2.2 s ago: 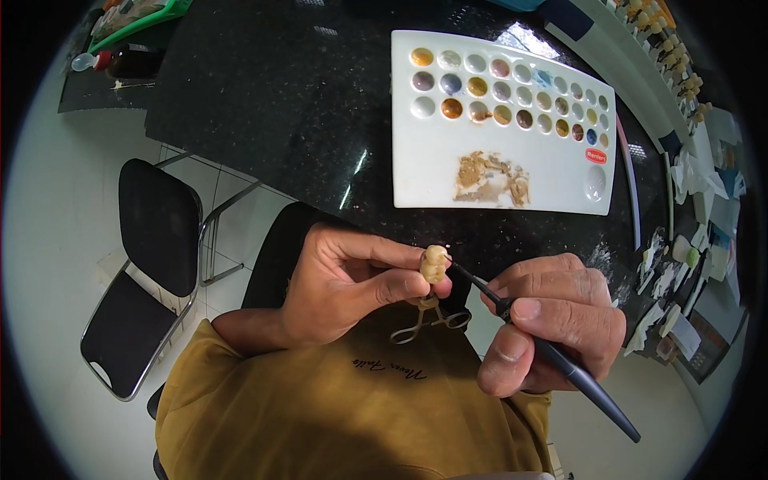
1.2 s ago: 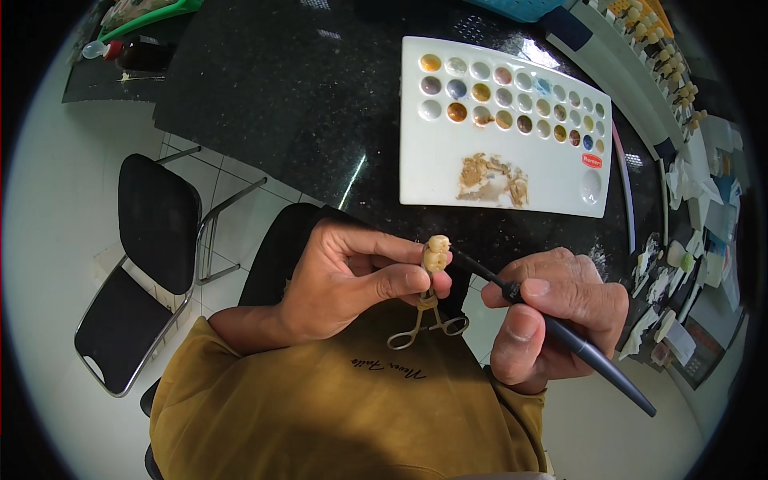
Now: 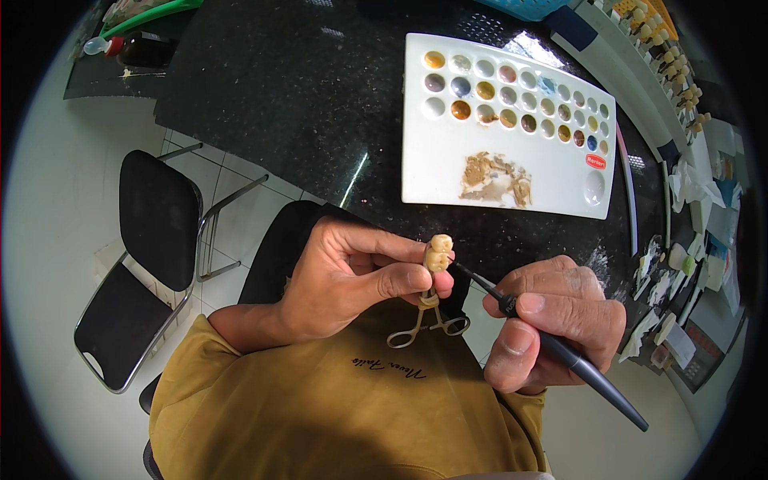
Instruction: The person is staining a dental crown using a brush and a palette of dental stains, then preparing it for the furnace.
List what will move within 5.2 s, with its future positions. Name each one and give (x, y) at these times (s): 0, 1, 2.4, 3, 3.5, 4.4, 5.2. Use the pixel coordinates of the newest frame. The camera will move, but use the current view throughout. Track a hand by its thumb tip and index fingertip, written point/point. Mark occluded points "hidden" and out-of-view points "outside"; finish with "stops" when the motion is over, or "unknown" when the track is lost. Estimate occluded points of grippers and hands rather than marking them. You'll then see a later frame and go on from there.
metal forceps clamping a dental crown: (428, 301) (429, 302) (426, 296) (496, 345) (497, 354) (507, 357) (505, 359)
dark-handled staining brush: (548, 341) (540, 346) (691, 410) (681, 298) (606, 225) stops
tooth shade guide tabs: (646, 266) (646, 266) (646, 266) (646, 266) (646, 266) (611, 449) (529, 382)
left hand: (423, 275)/(442, 254) (423, 275)/(441, 256) (423, 258)/(442, 242) (514, 324)/(529, 300) (519, 338)/(531, 320) (528, 345)/(530, 339) (522, 350)/(524, 343)
right hand: (499, 315)/(544, 285) (491, 326)/(521, 290) (681, 366)/(693, 320) (657, 294)/(669, 274) (667, 279)/(669, 277) (605, 396)/(615, 390) (525, 376)/(527, 369)

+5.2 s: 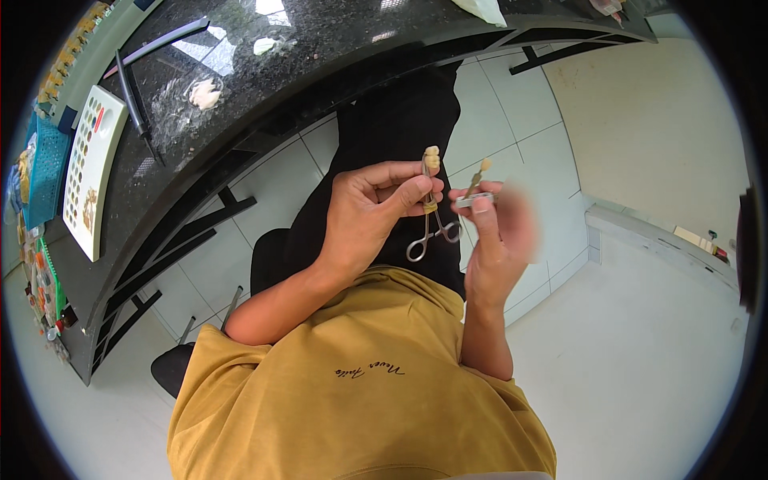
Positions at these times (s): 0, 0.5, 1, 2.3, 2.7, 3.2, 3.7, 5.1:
metal forceps clamping a dental crown: (430, 205) (401, 226) (407, 231) (466, 156) (469, 159) (478, 188) (243, 255) (209, 269)
dark-handled staining brush: (134, 108) (134, 108) (134, 108) (134, 108) (134, 108) (134, 108) (134, 108) (101, 215)
tooth shade guide tabs: (476, 192) (463, 172) (462, 177) (523, 127) (528, 130) (583, 81) outside (105, 82)
left hand: (426, 176)/(432, 167) (406, 186)/(425, 177) (412, 189)/(434, 186) (474, 123)/(496, 130) (477, 125)/(500, 133) (488, 148)/(496, 156) (208, 211)/(234, 181) (176, 231)/(212, 202)
right hand: (480, 191)/(479, 182) (474, 164)/(470, 143) (471, 172)/(467, 151) (533, 119)/(530, 109) (536, 122)/(533, 112) (580, 77)/(586, 63) outside (153, 198)/(139, 168)

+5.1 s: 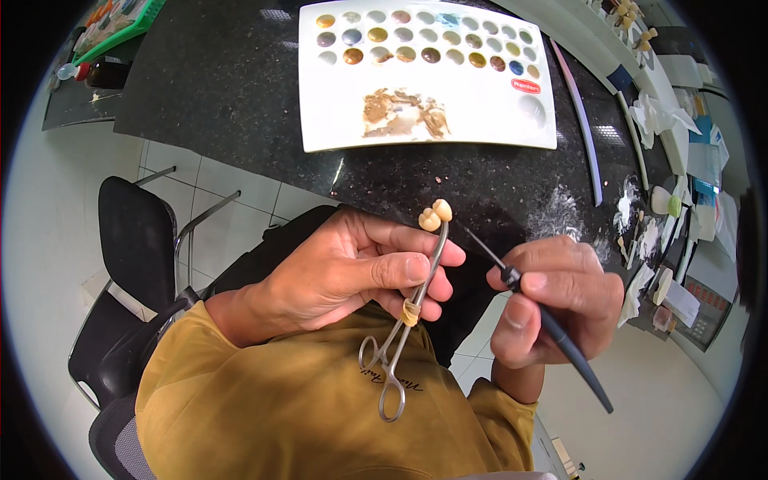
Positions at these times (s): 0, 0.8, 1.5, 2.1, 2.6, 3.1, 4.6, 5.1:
metal forceps clamping a dental crown: (412, 308) (412, 312) (403, 307) (388, 297) (389, 298) (382, 298) (364, 295) (362, 296)
dark-handled staining brush: (546, 319) (532, 313) (593, 279) (580, 85) (530, 84) (516, 42) (489, 294) (489, 294)
left hand: (424, 256)/(449, 254) (428, 258)/(453, 257) (417, 257)/(445, 261) (381, 257)/(413, 253) (387, 261)/(421, 257) (383, 256)/(418, 253) (368, 244)/(408, 244) (368, 244)/(408, 246)
right hand: (511, 287)/(538, 266) (477, 276)/(515, 263) (561, 269)/(587, 228) (525, 72)/(535, 64) (471, 85)/(478, 70) (525, 86)/(526, 51) (467, 273)/(488, 244) (463, 276)/(488, 244)

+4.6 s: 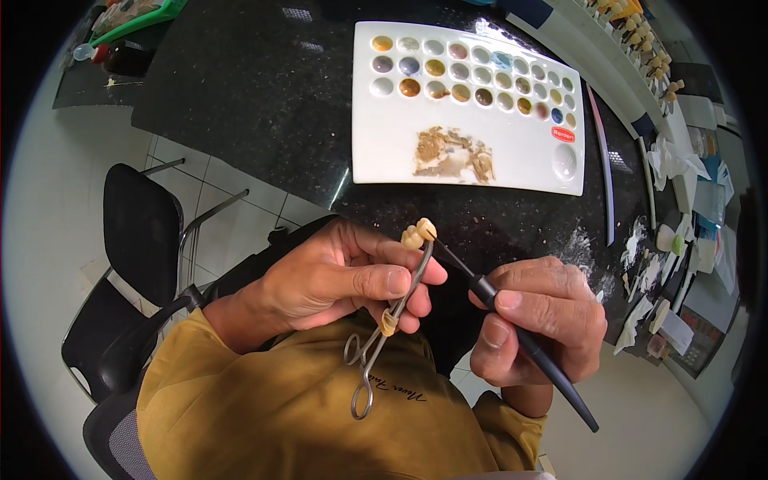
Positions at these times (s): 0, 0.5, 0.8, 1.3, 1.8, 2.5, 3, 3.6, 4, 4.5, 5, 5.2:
metal forceps clamping a dental crown: (390, 319) (388, 320) (390, 320) (400, 314) (406, 298) (368, 310) (365, 314) (364, 314) (349, 311) (337, 302) stops
dark-handled staining brush: (520, 335) (521, 335) (522, 336) (608, 292) (599, 303) (611, 41) (550, 45) (544, 53) (576, 37) (489, 333) (455, 319) (455, 319)
left hand: (399, 272)/(433, 272) (399, 272)/(433, 274) (400, 272)/(433, 274) (409, 269)/(434, 261) (410, 250)/(440, 238) (365, 277)/(392, 256) (352, 285)/(392, 281) (350, 290)/(393, 281) (351, 283)/(392, 279) (347, 250)/(385, 254) stops
right hand: (494, 309)/(518, 286) (491, 312)/(518, 286) (486, 311)/(520, 287) (587, 277)/(614, 230) (575, 257)/(590, 230) (529, 28)/(527, 28) (474, 58)/(481, 56) (469, 60)/(480, 63) (553, 49)/(547, 35) (435, 303)/(473, 287) (424, 295)/(443, 265) (425, 293)/(439, 264)

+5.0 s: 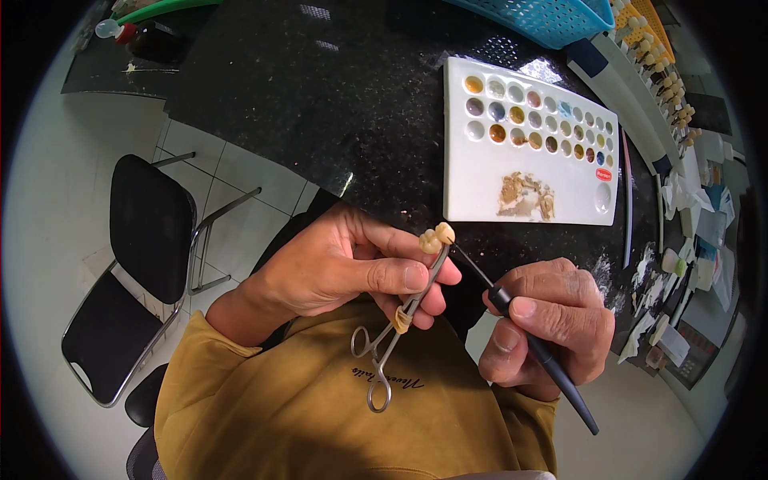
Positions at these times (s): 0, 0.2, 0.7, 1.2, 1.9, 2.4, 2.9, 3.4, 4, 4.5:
metal forceps clamping a dental crown: (403, 318) (403, 319) (405, 319) (401, 320) (405, 321) (405, 330) (406, 322) (413, 321) (420, 320) (419, 321)
dark-handled staining brush: (528, 337) (527, 337) (529, 338) (530, 337) (665, 173) (619, 106) (624, 116) (542, 346) (520, 341) (521, 343)
left hand: (420, 270)/(447, 269) (422, 272)/(447, 270) (423, 271)/(446, 269) (419, 273)/(443, 271) (416, 280)/(442, 277) (413, 297)/(445, 294) (414, 292)/(445, 289) (427, 271)/(452, 269) (434, 268)/(454, 263) (430, 266)/(451, 263)
right hand: (496, 316)/(526, 294) (495, 314)/(523, 294) (480, 316)/(521, 302) (474, 308)/(519, 295) (643, 169)/(628, 139) (572, 112)/(559, 110) (604, 118)/(581, 99) (507, 323)/(551, 313) (464, 307)/(506, 303) (465, 314)/(504, 305)

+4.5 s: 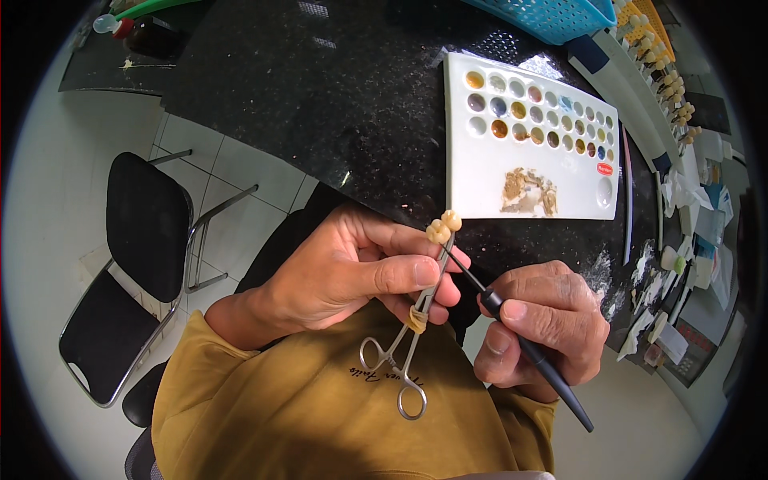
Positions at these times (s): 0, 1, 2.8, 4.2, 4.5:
metal forceps clamping a dental crown: (418, 317) (412, 318) hidden (512, 357) (578, 380)
dark-handled staining brush: (522, 338) (525, 333) (532, 326) (619, 227) (619, 227)
right hand: (464, 310)/(504, 300) (469, 305)/(513, 293) (500, 308)/(531, 281) (633, 281)/(643, 273) (556, 409)/(549, 395)

